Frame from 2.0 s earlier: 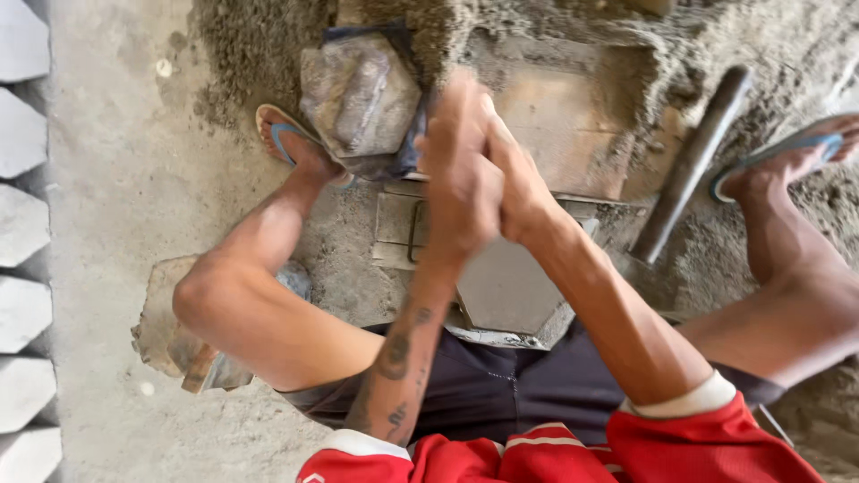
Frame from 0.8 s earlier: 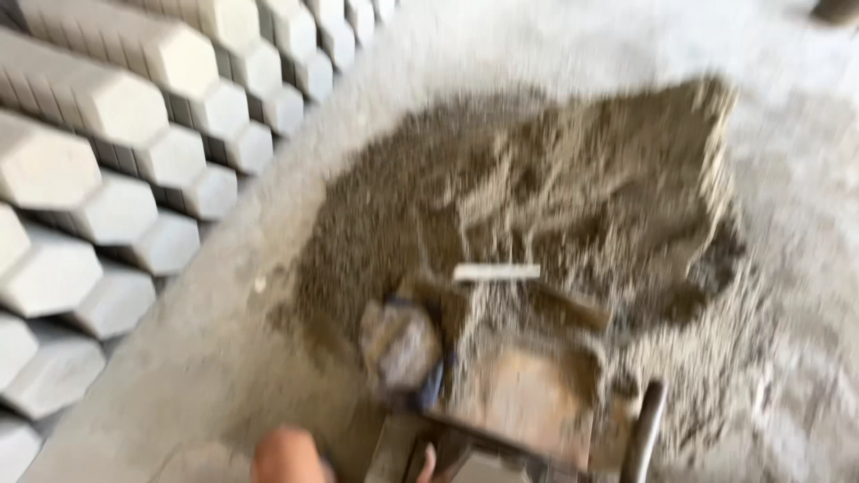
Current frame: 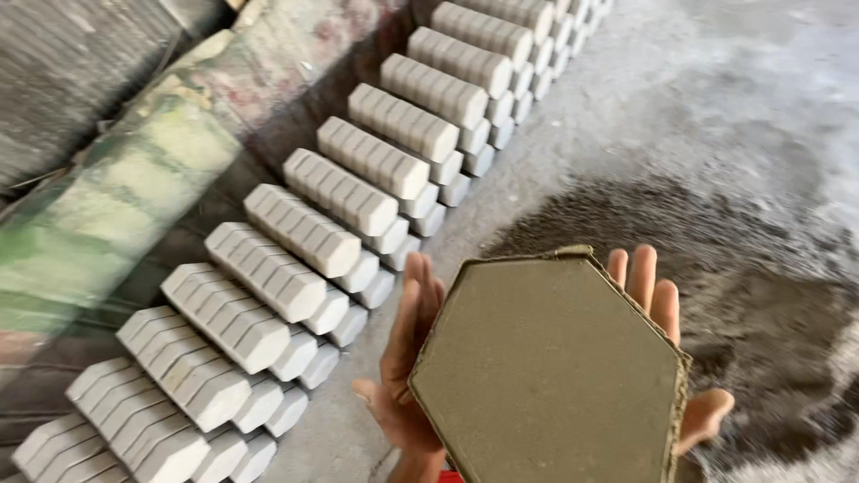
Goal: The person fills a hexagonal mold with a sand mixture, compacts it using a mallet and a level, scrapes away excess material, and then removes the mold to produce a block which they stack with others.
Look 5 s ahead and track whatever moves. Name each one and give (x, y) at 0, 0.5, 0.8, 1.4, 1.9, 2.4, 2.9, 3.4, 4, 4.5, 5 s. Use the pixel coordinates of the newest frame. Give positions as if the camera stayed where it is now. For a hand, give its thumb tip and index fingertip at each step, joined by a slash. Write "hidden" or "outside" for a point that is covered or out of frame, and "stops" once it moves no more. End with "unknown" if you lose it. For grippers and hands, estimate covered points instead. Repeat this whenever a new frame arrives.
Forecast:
fresh hexagonal concrete block: (550, 373) (495, 13) outside outside outside outside outside outside outside stops
left hand: (357, 387)/(412, 289) (393, 34)/(437, 3) outside outside outside outside outside outside outside stops
right hand: (719, 409)/(690, 355) (582, 18)/outside outside outside outside outside outside outside outside stops

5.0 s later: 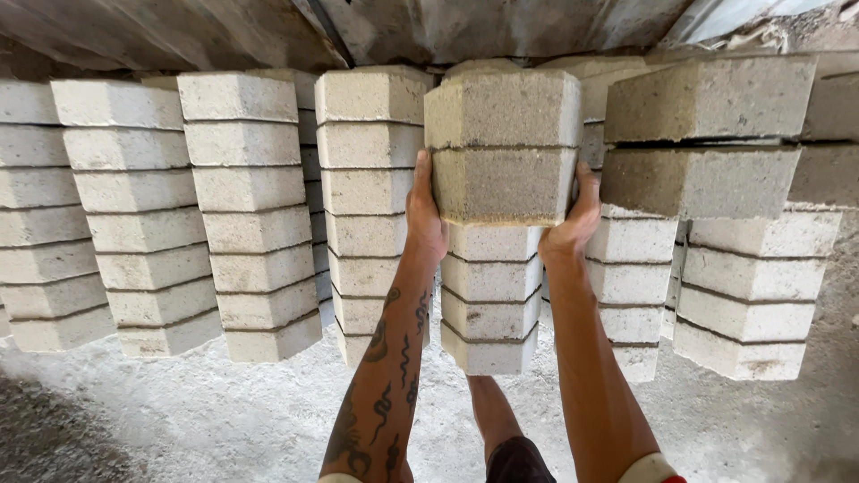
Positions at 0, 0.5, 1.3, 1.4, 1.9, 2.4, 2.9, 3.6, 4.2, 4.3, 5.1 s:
hexagonal wooden board: (503, 223) (507, 217) (503, 213) (504, 212) (500, 216) outside outside outside outside outside outside
left hand: (433, 149)/(449, 144) (421, 155)/(442, 160) (420, 156)/(444, 165) (418, 153)/(441, 161) (422, 210)/(449, 221) outside/(363, 451) outside outside outside outside outside
right hand: (579, 169)/(565, 167) (588, 207)/(580, 194) (583, 186)/(583, 173) (581, 178)/(580, 163) (580, 209)/(562, 207) (495, 454)/(470, 421) unknown

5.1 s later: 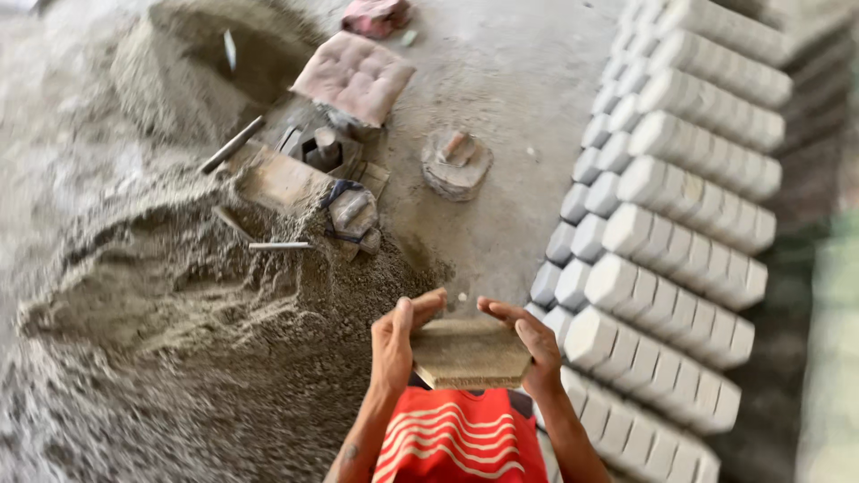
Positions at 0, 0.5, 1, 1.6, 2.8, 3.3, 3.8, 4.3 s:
hexagonal wooden board: (468, 353) (399, 105) (254, 55) (263, 154) (278, 195) stops
left hand: (406, 301)/(443, 301) (337, 86)/(363, 90) (204, 86)/(218, 76) (260, 177)/(272, 167) (265, 124)/(285, 151) (272, 150)/(268, 167) (286, 184)/(288, 200) (284, 184)/(286, 201)
right hand: (519, 321)/(490, 309) (411, 58)/(392, 71) (218, 15)/(222, 40) (241, 155)/(248, 169) (282, 131)/(268, 141) (258, 146)/(259, 160) (295, 172)/(273, 189) (288, 172)/(267, 194)

